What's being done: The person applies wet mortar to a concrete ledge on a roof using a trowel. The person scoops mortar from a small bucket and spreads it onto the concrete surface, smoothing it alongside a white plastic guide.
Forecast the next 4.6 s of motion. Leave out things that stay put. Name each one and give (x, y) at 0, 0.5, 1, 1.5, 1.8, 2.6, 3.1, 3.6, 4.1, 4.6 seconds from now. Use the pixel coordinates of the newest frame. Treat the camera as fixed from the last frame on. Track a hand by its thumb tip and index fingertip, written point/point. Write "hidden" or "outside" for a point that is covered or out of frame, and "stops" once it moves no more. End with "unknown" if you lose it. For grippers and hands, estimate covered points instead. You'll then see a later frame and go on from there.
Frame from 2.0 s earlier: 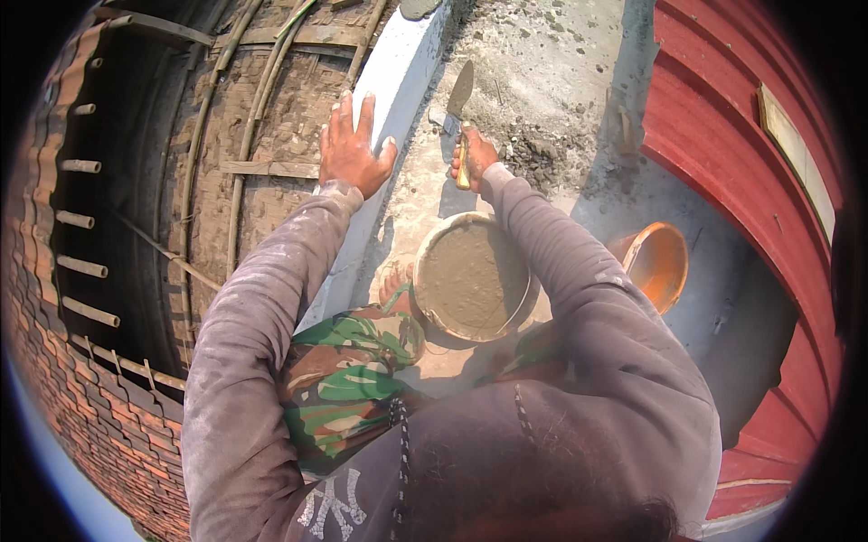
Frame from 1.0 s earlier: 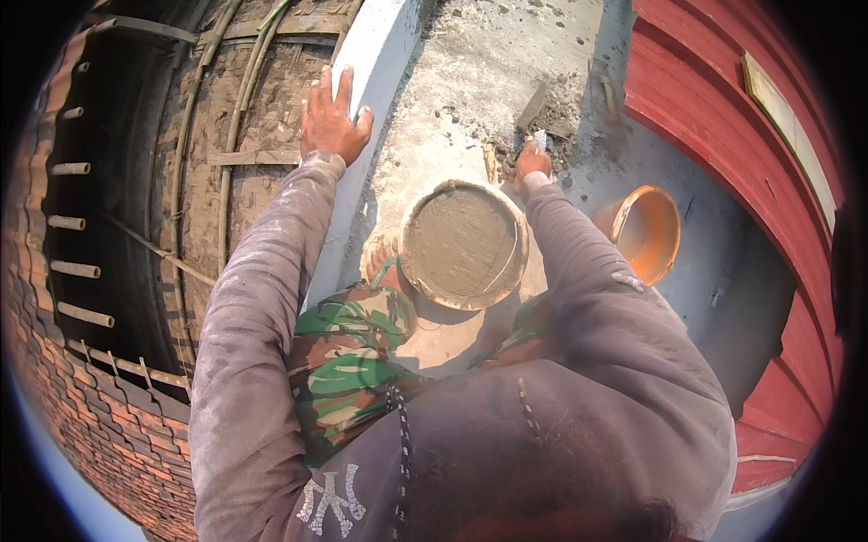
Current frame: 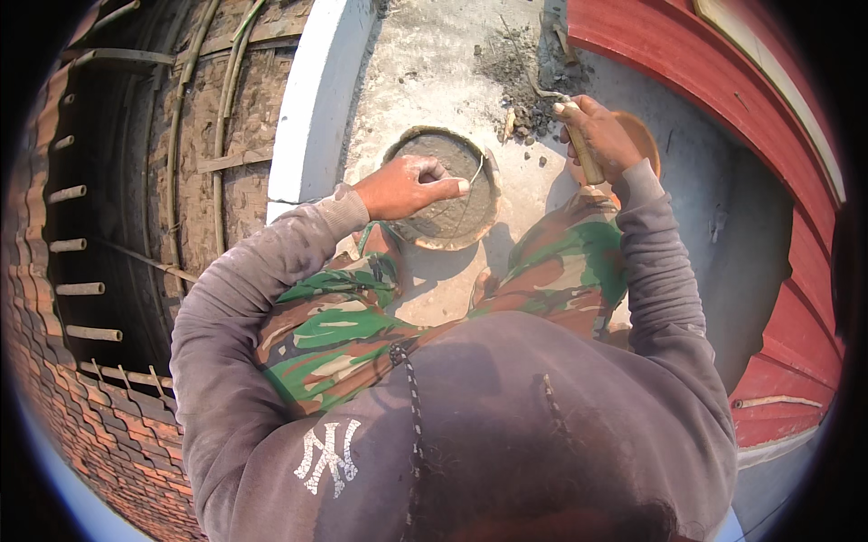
wooden-handled trowel: (556, 95) (612, 152) (561, 182) (493, 161) (507, 174) (510, 170) (538, 160) (510, 171) (499, 177) (492, 191)
pale bucket of mortar: (438, 192) (447, 170) (466, 154) (472, 152) stops
left hand: (457, 191)/(438, 193) (493, 175)/(456, 183) (465, 92)/(456, 101) (410, 85)/(378, 63) (319, 78)/(286, 79) (301, 83)/(293, 99) (310, 82)/(298, 96) (305, 86)/(286, 98) stops
right hand: (558, 108)/(563, 117) (619, 194)/(614, 187) (578, 223)/(583, 214) (489, 206)/(493, 210) (525, 202)/(533, 204) (511, 196)/(521, 202) (535, 190)/(553, 193) (509, 207)/(526, 212) (509, 194)/(521, 202) (503, 203)/(505, 222)

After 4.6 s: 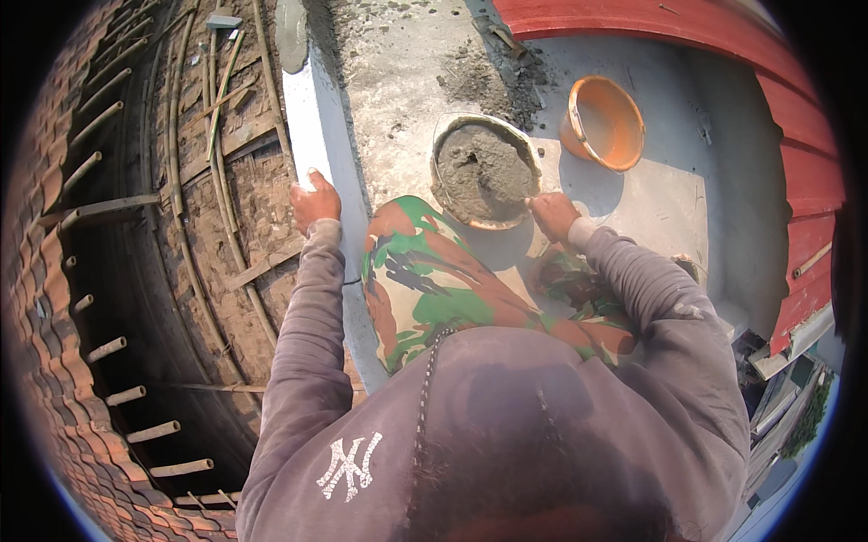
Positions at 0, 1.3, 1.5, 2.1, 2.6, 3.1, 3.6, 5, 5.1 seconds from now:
wooden-handled trowel: (515, 198) (379, 53) (368, 87) (345, 84) (492, 132) (518, 203) (468, 130) (346, 54) (346, 54)
left hand: (313, 170)/(298, 187) (304, 149)/(299, 170) (305, 149)/(301, 171) (308, 149)/(302, 171) (307, 144)/(297, 167) (306, 143)/(293, 165) (305, 147)/(294, 168) (307, 156)/(304, 173) (307, 156)/(304, 172)
right hand: (529, 204)/(537, 219) (377, 55)/(376, 66) (373, 85)/(367, 96) (353, 81)/(347, 96) (514, 156)/(528, 152) (524, 216)/(530, 223) (486, 143)/(481, 159) (351, 51)/(353, 62) (350, 51)/(352, 62)

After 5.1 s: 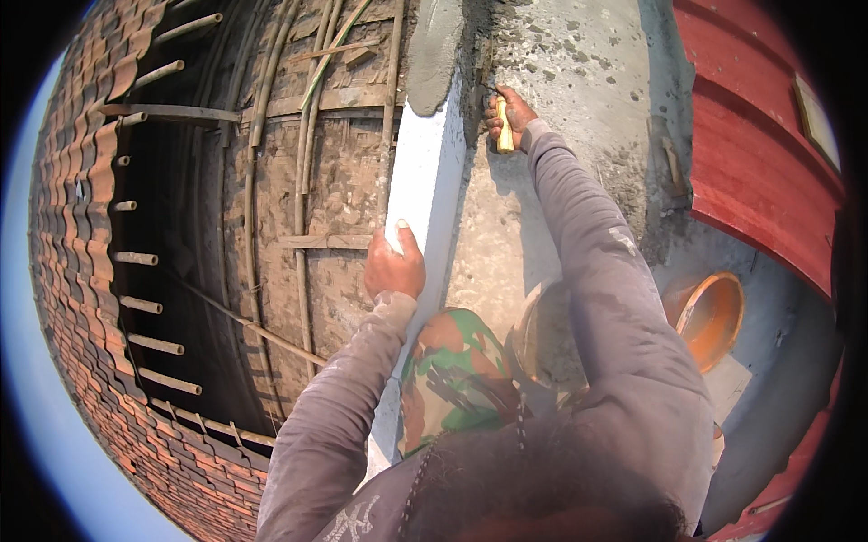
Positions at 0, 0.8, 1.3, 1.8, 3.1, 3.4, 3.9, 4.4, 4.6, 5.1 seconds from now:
wooden-handled trowel: (491, 89) (500, 225) (579, 344) (584, 340) (483, 114) (472, 123) (570, 292) (579, 345) (589, 354) (587, 105)
left hand: (400, 227)/(391, 232) (405, 216)/(388, 222) (406, 213)/(382, 216) (408, 214)/(383, 216) (405, 224)/(387, 227) (406, 221)/(388, 225) (404, 214)/(385, 218) (406, 210)/(383, 211) (399, 205)/(376, 205) (400, 173)/(387, 188)
right hand: (497, 87)/(495, 104) (513, 227)/(512, 249) (585, 356)/(593, 357) (591, 357)/(584, 367) (483, 107)/(484, 128) (478, 122)/(476, 147) (576, 323)/(583, 332) (584, 359)/(591, 360) (597, 377)/(603, 376) (592, 128)/(568, 122)

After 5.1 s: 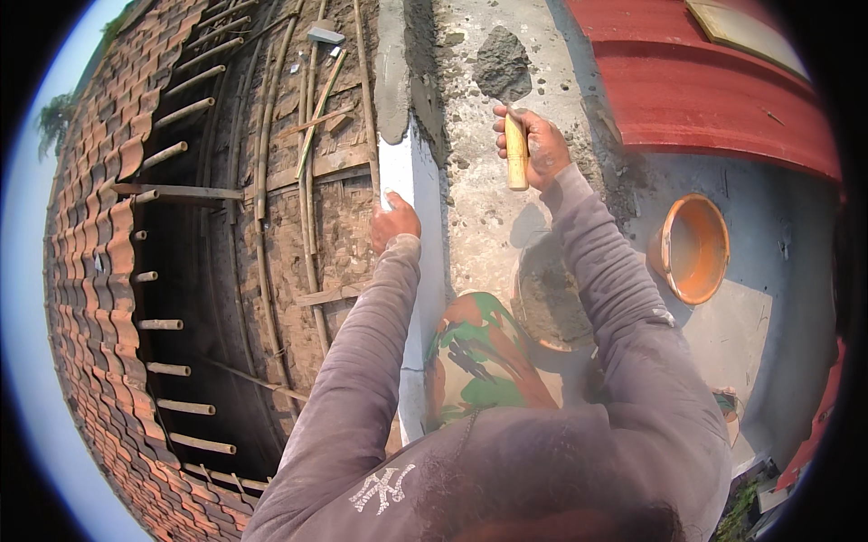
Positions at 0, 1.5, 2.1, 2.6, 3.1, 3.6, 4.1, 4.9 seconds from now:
wooden-handled trowel: (507, 98) (434, 127) (444, 122) (437, 164) (456, 146) (440, 161) (444, 157) (431, 133)
right hand: (515, 112)/(499, 116) (441, 123)/(444, 143) (443, 116)/(448, 132) (440, 161)/(443, 183) (464, 143)/(464, 158) (447, 155)/(448, 174) (449, 150)/(451, 166) (442, 130)/(442, 149)

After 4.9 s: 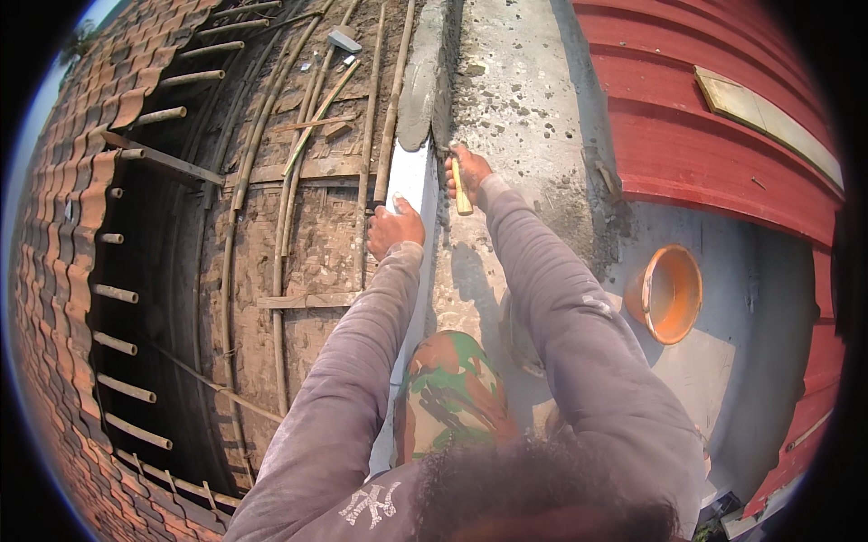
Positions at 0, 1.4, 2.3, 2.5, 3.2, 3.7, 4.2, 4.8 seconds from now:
wooden-handled trowel: (446, 149) (560, 340) (465, 165) (480, 200) (441, 241) (592, 329) (535, 256) (549, 184)
pale bucket of mortar: (534, 328) (534, 328) (534, 328) (534, 328) (534, 328) (534, 328) (555, 321) (565, 218)
left hand: (399, 195)/(385, 211) (398, 190)/(380, 203) (397, 200)/(380, 215) (399, 199)/(386, 217) (399, 197)/(383, 210) (403, 197)/(385, 210) (407, 195)/(379, 207) (404, 216)/(388, 233)
right hand: (457, 148)/(453, 167) (571, 353)/(572, 362) (450, 182)/(451, 175) (481, 203)/(468, 212) (451, 241)/(452, 263) (607, 359)/(612, 349) (554, 283)/(555, 267) (576, 208)/(576, 211)

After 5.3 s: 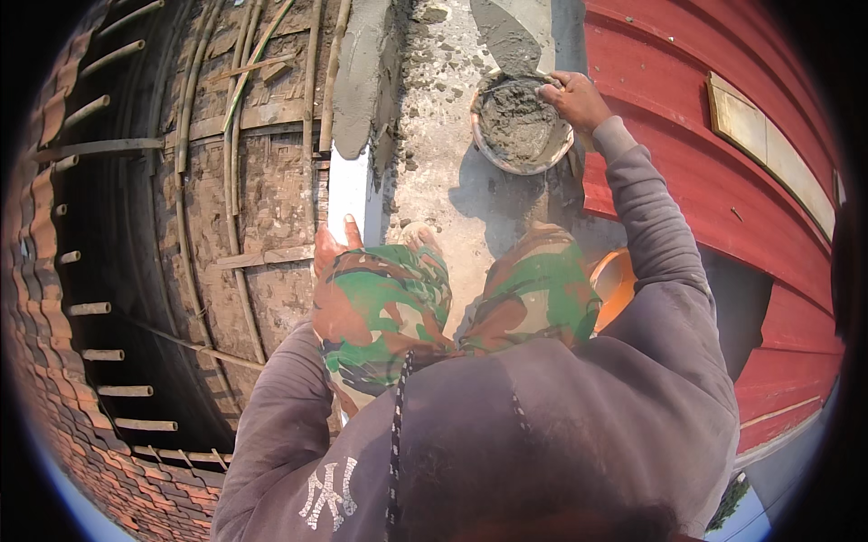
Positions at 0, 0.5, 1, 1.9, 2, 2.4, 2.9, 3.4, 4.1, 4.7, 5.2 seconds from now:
wooden-handled trowel: (525, 61) (542, 148) (521, 142) (530, 161) (534, 155) (464, 84) (413, 34) (412, 101) (411, 71) (431, 123) (519, 141)
left hand: (345, 214)/(330, 222) (339, 232)/(329, 231) (318, 179)/(300, 183) (333, 176)/(321, 190) (329, 176)/(320, 189) (310, 180)/(317, 195) stops
right hand: (542, 88)/(546, 81) (542, 153)/(543, 165) (523, 161)/(526, 154) (530, 164)/(525, 180) (530, 160)/(525, 176) (474, 88)/(453, 97) (410, 44)/(413, 46) (424, 96)/(414, 102) (419, 71)/(409, 82) (446, 129)/(446, 141) (515, 154)/(520, 158)

